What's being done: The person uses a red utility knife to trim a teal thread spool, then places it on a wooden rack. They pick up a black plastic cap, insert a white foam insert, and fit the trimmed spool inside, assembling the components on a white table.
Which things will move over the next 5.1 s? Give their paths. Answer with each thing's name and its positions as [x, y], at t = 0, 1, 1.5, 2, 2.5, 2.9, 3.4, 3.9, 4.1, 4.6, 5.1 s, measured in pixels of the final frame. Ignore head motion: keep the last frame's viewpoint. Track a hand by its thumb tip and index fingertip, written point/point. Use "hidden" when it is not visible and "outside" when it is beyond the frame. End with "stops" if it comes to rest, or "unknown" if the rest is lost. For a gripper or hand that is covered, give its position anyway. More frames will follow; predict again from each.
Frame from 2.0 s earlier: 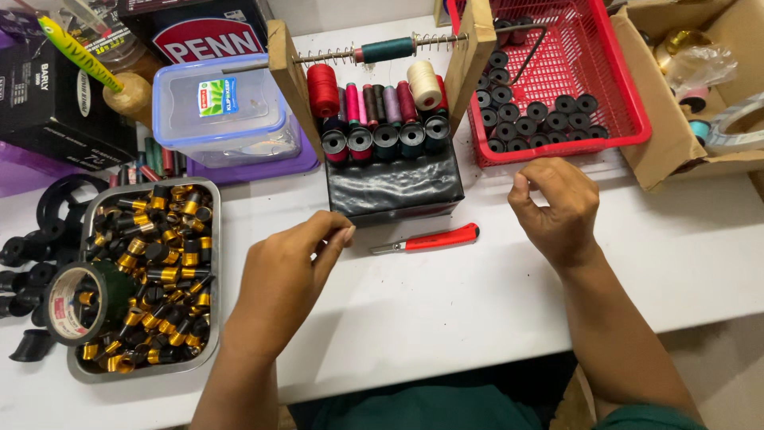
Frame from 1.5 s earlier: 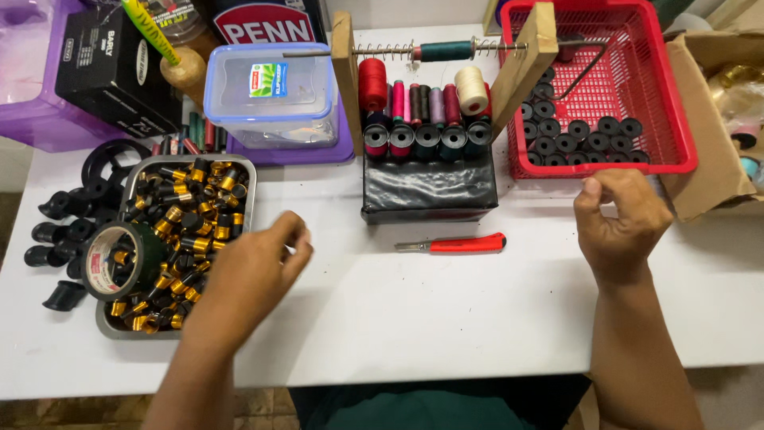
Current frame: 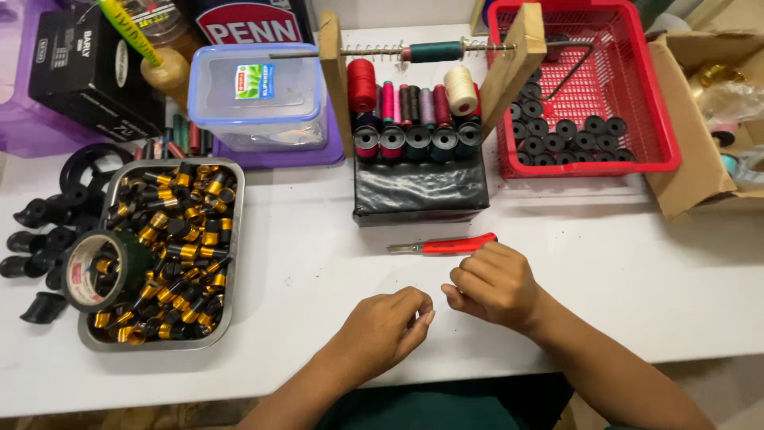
red utility knife: [446, 246] [446, 246] [446, 246] [451, 246] [436, 248] [442, 237] [451, 241] [444, 253] [445, 250] [464, 221] [490, 188]
left hand: [428, 316]/[422, 317] [335, 280]/[332, 283] [426, 285]/[428, 275] [436, 272]/[440, 263] [414, 260]/[422, 243] [422, 258]/[425, 238] [427, 260]/[437, 246] [415, 259]/[427, 248] [404, 246]/[409, 230] [344, 240]/[357, 240] [382, 238]/[382, 249]
right hand: [444, 288]/[460, 283] [430, 287]/[449, 293] [497, 238]/[500, 243] [477, 244]/[484, 251] [480, 245]/[494, 256] [496, 242]/[508, 252] [481, 241]/[484, 208] [461, 254]/[448, 250] [482, 241]/[467, 240] [499, 242]/[482, 232] [513, 213]/[492, 206]

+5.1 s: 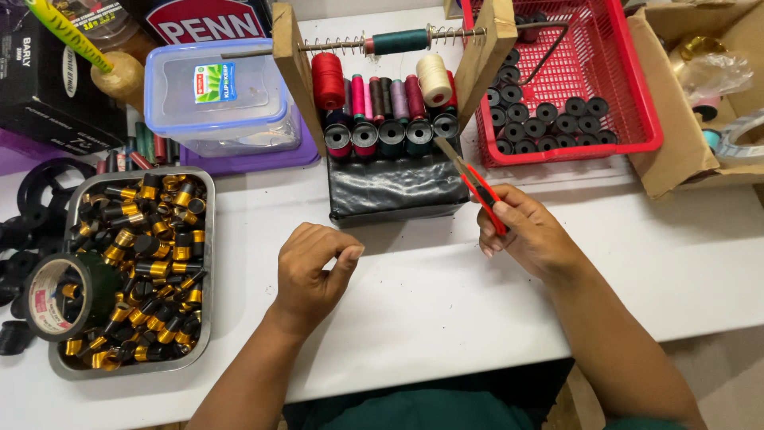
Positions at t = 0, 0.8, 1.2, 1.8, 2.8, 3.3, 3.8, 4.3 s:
red utility knife: [473, 182] [472, 198] [465, 205] [484, 204] [509, 208] [471, 234] [466, 239] [466, 239]
left hand: [361, 245]/[362, 255] [368, 239]/[369, 248] [380, 243]/[382, 239] [383, 247]/[382, 245] [363, 227]/[369, 217] [330, 209]/[337, 202] [339, 216]/[343, 214] [360, 236]/[359, 243]
right hand: [498, 206]/[476, 199] [485, 215]/[467, 211] [477, 221]/[463, 221] [485, 217]/[476, 200] [508, 217]/[511, 199] [485, 240]/[481, 226] [534, 180]/[537, 167] [487, 146]/[488, 145]

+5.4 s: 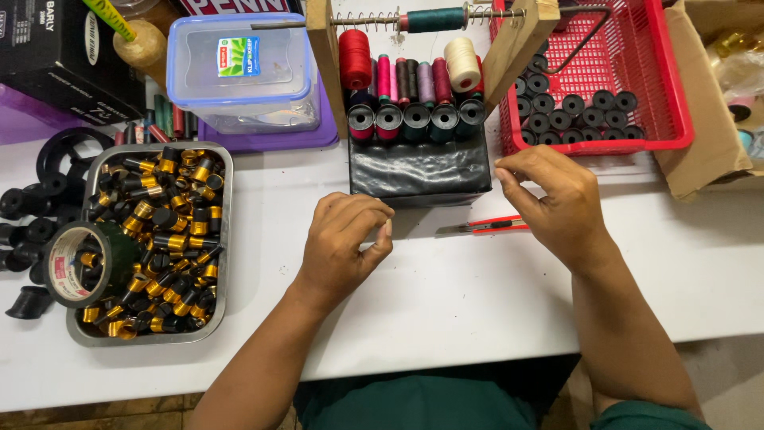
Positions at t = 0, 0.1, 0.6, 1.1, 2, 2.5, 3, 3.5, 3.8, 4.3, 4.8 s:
black plastic cap: [20, 202] [20, 202] [20, 202] [20, 202] [20, 202] [20, 202] [20, 202] [20, 202] [20, 202] outside [89, 146]
left hand: [390, 221]/[388, 230] [390, 222]/[388, 229] [389, 222]/[389, 230] [388, 222]/[388, 230] [391, 225]/[382, 241] [382, 233]/[390, 228] [381, 240]/[383, 234] [147, 203]/[146, 193] [30, 204]/outside outside [79, 172]/[50, 127]
right hand: [499, 166]/[494, 168] [499, 166]/[494, 168] [500, 167]/[494, 167] [499, 167]/[495, 167] [498, 168]/[495, 170] [458, 220]/[451, 202] [452, 217]/[449, 193] [451, 212]/[450, 194] stops

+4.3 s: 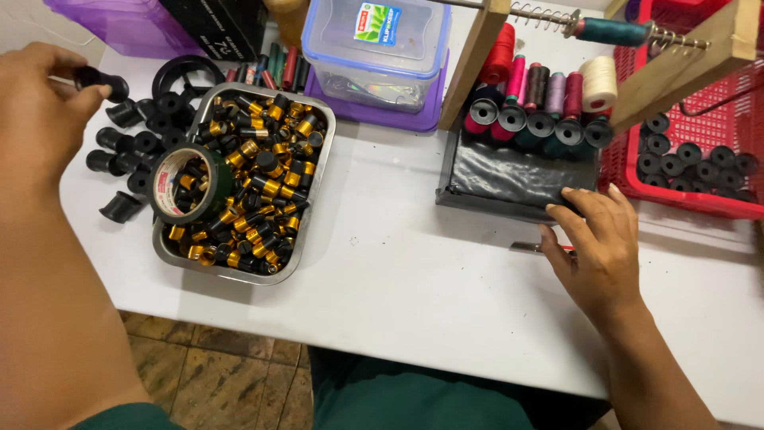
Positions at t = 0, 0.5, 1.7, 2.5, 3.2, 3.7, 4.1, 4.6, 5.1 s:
black plastic cap: [101, 84] [259, 77] [573, 223] [569, 207] [643, 152] [610, 166] [602, 184] [611, 188] [609, 174]
left hand: [108, 88]/[86, 62] [250, 99]/[242, 50] [577, 211]/[576, 221] [575, 178]/[567, 203] [605, 75]/[596, 87] [602, 140]/[604, 152] [607, 162]/[604, 163] [610, 157]/[610, 166] [618, 174]/[615, 181]
right hand: [545, 224]/[551, 211] [551, 224]/[557, 212] [590, 229]/[576, 216] [597, 197]/[573, 190] [639, 167]/[667, 145] [613, 179]/[627, 157] [620, 181]/[602, 177] [636, 183]/[605, 185] [627, 182]/[621, 163]

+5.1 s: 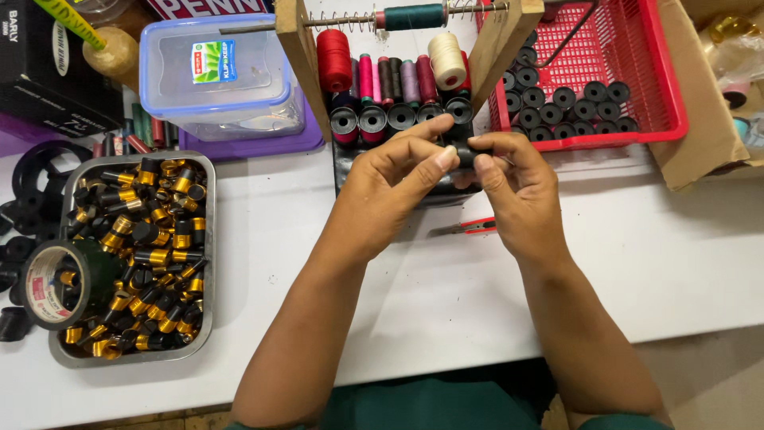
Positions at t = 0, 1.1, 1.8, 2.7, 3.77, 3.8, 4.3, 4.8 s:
black plastic cap: [463, 155] [461, 185] [459, 191] [512, 197] [455, 240] [457, 240] [491, 188] [452, 235]
left hand: [453, 160]/[458, 166] [461, 165]/[466, 172] [457, 182]/[460, 187] [463, 238]/[460, 220] [453, 195]/[450, 197] [454, 196]/[450, 198] [466, 249]/[461, 255] [444, 202]/[441, 210]
right hand: [484, 156]/[474, 139] [459, 205]/[477, 170] [458, 198]/[449, 200] [506, 215]/[529, 187] [459, 255]/[467, 230] [460, 256]/[468, 230] [489, 209]/[503, 176] [454, 251]/[453, 221]

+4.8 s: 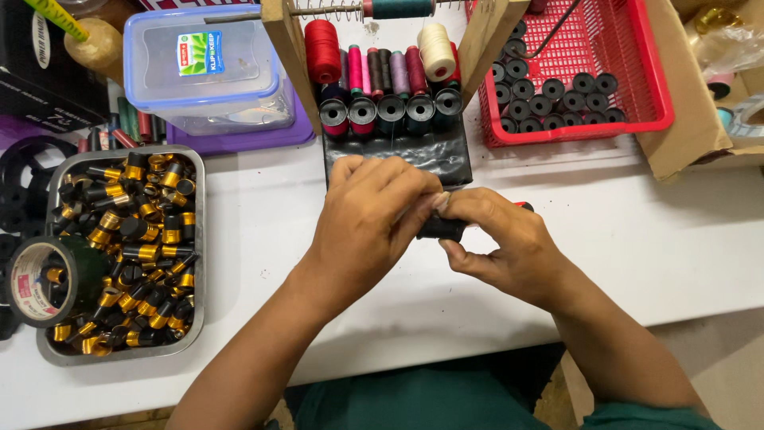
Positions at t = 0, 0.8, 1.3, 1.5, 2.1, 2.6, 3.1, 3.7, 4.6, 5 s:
black plastic cap: [441, 226] [462, 184] [442, 176] [434, 177] [431, 207] hidden hidden [411, 188] [535, 132] [467, 162]
left hand: [431, 192]/[429, 200] [442, 201]/[455, 197] [443, 190]/[450, 182] [432, 185]/[438, 186] [435, 204]/[449, 216] [435, 210]/[453, 220] [432, 217]/[449, 222] [415, 199]/[415, 171] [442, 228]/[447, 221] [407, 226]/[408, 233]
right hand: [443, 241]/[441, 211] [461, 200]/[478, 171] [447, 187]/[443, 180] [438, 193]/[437, 185] [433, 238]/[423, 196] [419, 246]/[434, 211] [412, 228]/[432, 223] [436, 211]/[443, 152] [557, 137]/[547, 115] [486, 162]/[475, 141]

